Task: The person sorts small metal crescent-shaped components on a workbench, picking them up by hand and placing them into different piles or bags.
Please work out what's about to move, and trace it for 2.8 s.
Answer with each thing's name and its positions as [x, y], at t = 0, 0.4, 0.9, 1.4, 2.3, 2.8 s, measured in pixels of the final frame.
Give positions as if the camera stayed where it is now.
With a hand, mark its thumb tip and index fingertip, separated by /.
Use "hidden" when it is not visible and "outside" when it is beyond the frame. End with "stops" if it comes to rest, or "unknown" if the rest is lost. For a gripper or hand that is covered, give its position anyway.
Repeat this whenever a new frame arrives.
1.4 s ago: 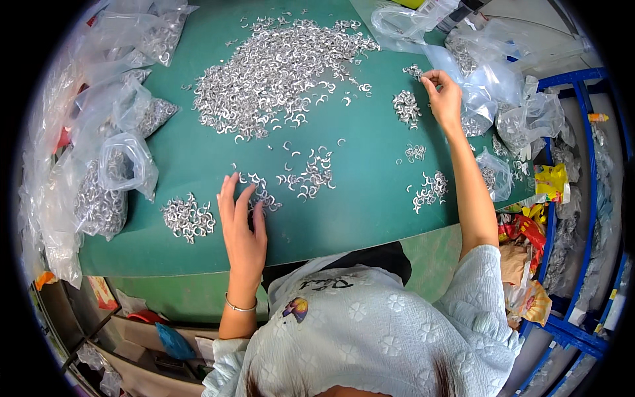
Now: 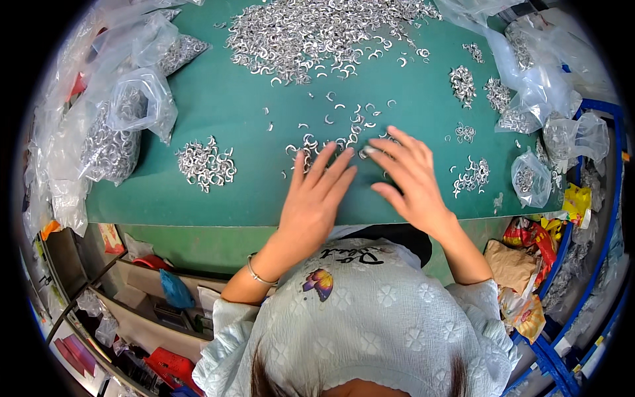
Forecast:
small metal crescent piece: [362, 153] [355, 141] [501, 153] [538, 167] hidden hidden
small metal crescent piece: [392, 102] [392, 102] [392, 102] [392, 102] [392, 102] [377, 108]
left hand: [330, 194]/[346, 170] [333, 184]/[344, 167] [296, 181]/[302, 159] [287, 158]/[272, 125] [329, 167]/[338, 133] [303, 122]/[296, 91]
right hand: [376, 186]/[375, 155] [365, 162]/[363, 146] [499, 162]/[505, 162] [537, 172]/[538, 171] [370, 193]/[364, 155] [381, 117]/[383, 105]

